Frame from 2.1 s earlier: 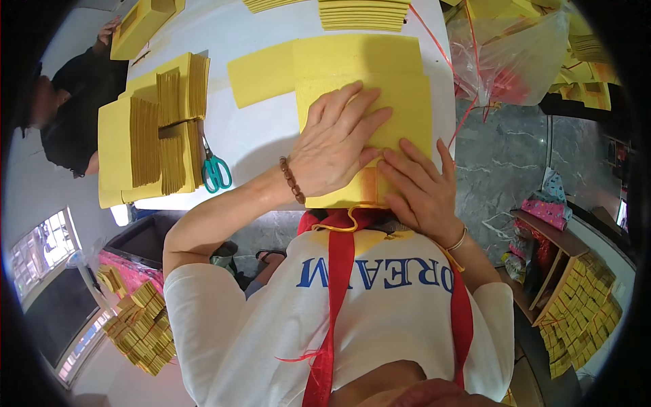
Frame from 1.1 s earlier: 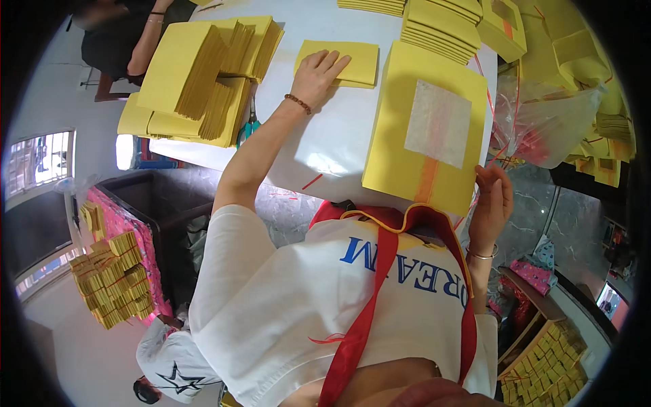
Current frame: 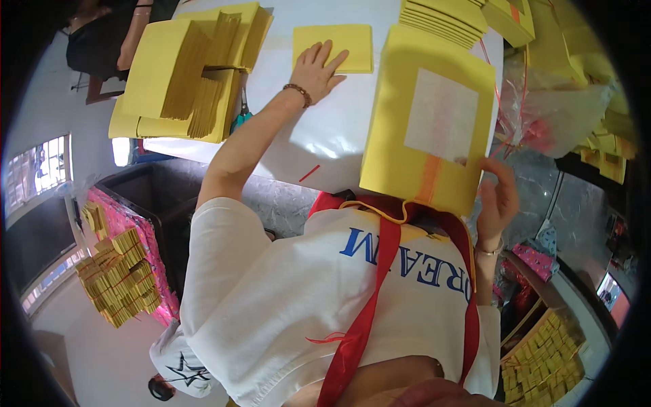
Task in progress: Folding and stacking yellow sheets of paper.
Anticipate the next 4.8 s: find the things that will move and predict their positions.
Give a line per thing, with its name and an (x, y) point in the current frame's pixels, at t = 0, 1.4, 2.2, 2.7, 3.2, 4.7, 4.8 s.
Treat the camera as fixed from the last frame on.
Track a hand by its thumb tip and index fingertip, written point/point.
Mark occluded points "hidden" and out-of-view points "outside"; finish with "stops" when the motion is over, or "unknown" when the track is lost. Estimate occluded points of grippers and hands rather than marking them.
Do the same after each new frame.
bundle of yellow paper sheets: (432, 115) (435, 122) (435, 124) (437, 120) (440, 120) (435, 129) (433, 127)
left hand: (342, 74)/(344, 51) (413, 167)/(412, 159) (410, 185)/(423, 164) (402, 194)/(430, 177) (406, 172)/(430, 169) (399, 123)/(397, 120) (399, 119)/(399, 118)
right hand: (482, 179)/(484, 163) (454, 176)/(457, 160) (458, 178)/(459, 159) (461, 166)/(463, 149) (463, 179)/(467, 154) (474, 163)/(487, 132) (469, 162)/(482, 132)

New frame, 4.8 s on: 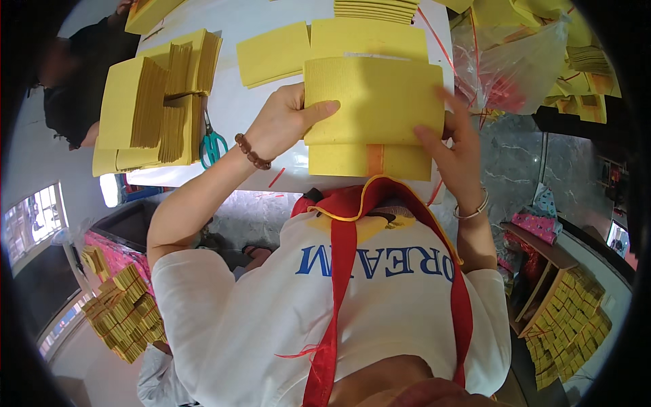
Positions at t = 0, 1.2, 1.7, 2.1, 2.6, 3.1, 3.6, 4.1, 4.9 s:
bundle of yellow paper sheets: (373, 102) (369, 98) (365, 97) (371, 97) (265, 28) (281, 53) (280, 51) (274, 49) (274, 49)
left hand: (336, 102)/(340, 103) (383, 123)/(399, 96) (372, 129)/(387, 99) (373, 145)/(387, 109) (256, 55)/(267, 28) (280, 74)/(290, 53) (275, 74)/(286, 44) (357, 172)/(374, 145) (365, 154)/(358, 150)
right hand: (418, 127)/(427, 95) (412, 112)/(415, 91) (388, 170)/(386, 145) (414, 161)/(405, 139) (465, 139)/(451, 124) (457, 138)/(448, 125) (438, 140)/(433, 123) (423, 135)/(416, 124) (420, 150)/(411, 131)

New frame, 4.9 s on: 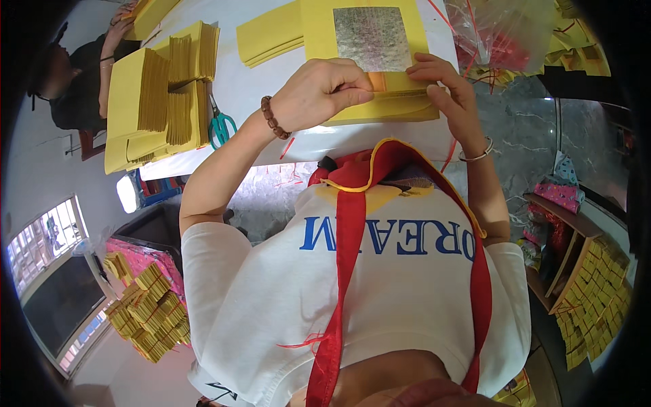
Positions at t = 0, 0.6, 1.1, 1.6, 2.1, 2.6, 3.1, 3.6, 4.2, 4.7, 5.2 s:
bundle of yellow paper sheets: (367, 45) (368, 44) (371, 41) (372, 72) (371, 43) (363, 49) (362, 46) (359, 42) (362, 42) outside (275, 31)
left hand: (368, 98)/(361, 97) (365, 93)/(358, 93) (333, 91)/(350, 58) (326, 115)/(339, 95) (328, 64)/(330, 64) (325, 59)/(301, 29) (319, 47)/(290, 14) (375, 70)/(381, 36) (368, 78)/(375, 43) (253, 13)/outside (278, 50)/(279, 30)
right hand: (424, 91)/(413, 75) (424, 102)/(411, 75) (421, 76)/(416, 60) (426, 103)/(419, 90) (421, 56)/(427, 23) (413, 48)/(410, 36) (412, 47)/(410, 34) (409, 48)/(408, 32) (407, 99)/(398, 71) (419, 95)/(437, 37) (411, 103)/(403, 71)

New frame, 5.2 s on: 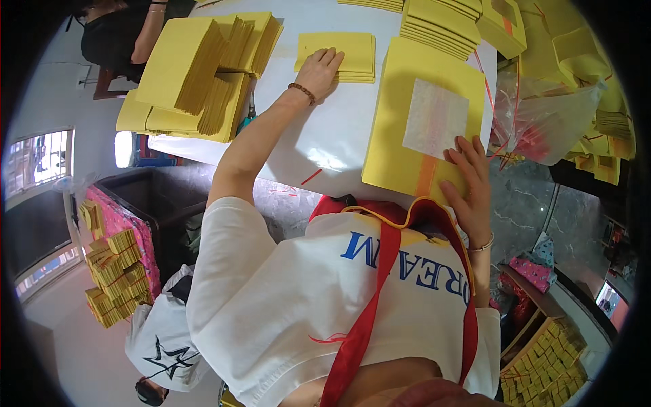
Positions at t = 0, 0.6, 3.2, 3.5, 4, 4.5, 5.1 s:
bundle of yellow paper sheets: (427, 116) (427, 116) (431, 121) (430, 121) (431, 119) (433, 119) (433, 146)
left hand: (332, 73)/(341, 54) (333, 73)/(342, 43) (403, 174)/(408, 166) (406, 166)/(405, 160) (400, 177)/(412, 160) (382, 163)/(414, 114) (389, 181)/(413, 170)
right hand: (444, 184)/(449, 154) (456, 183)/(458, 156) (453, 190)/(449, 164) (451, 181)/(451, 162) (452, 177)/(454, 159) (457, 176)/(467, 148) (455, 180)/(463, 167)

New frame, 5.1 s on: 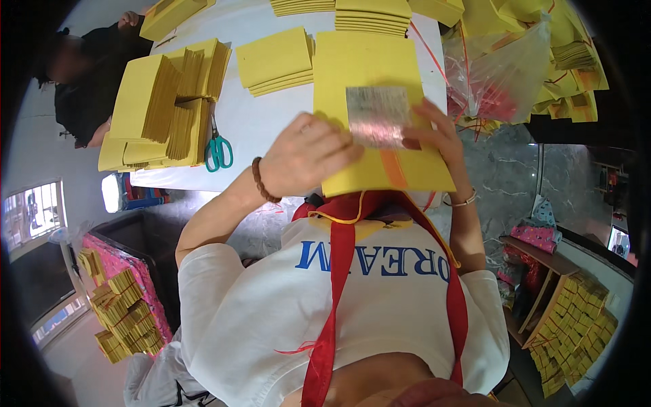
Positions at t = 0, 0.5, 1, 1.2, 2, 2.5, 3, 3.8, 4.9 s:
bundle of yellow paper sheets: (375, 119) (378, 99) (371, 100) (369, 99) (370, 95) (369, 98) (372, 100) (277, 60) (274, 57)
left hand: (336, 160)/(355, 144) (336, 118)/(337, 115) (333, 112)/(326, 96) (333, 107)/(319, 78) (330, 99)/(326, 79) (380, 127)/(390, 90) (381, 143)/(388, 102) (274, 70)/(285, 51) (285, 68)/(283, 44)
right hand: (409, 147)/(412, 131) (409, 127)/(413, 105) (405, 116)/(411, 90) (404, 113)/(410, 88) (403, 111)/(411, 86) (401, 123)/(414, 91) (389, 164)/(396, 118) (444, 127)/(432, 105) (425, 133)/(419, 115)

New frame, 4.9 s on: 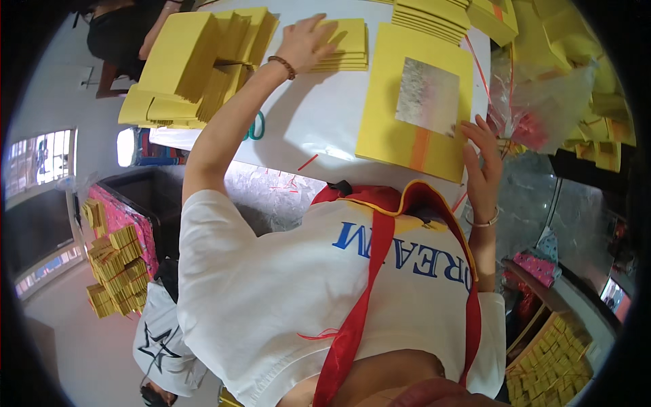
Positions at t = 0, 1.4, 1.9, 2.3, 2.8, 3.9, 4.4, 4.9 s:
left hand: (337, 50)/(338, 26) (396, 135)/(403, 127) (387, 165)/(403, 147) (393, 145)/(403, 139) (365, 119)/(388, 101) (381, 88)/(375, 91) (376, 77)/(367, 70) (425, 170)/(452, 118)
right hand: (467, 146)/(465, 128) (449, 150)/(451, 132) (451, 150)/(451, 133) (451, 157)/(453, 134) (457, 144)/(458, 130) (450, 122)/(457, 102) stops

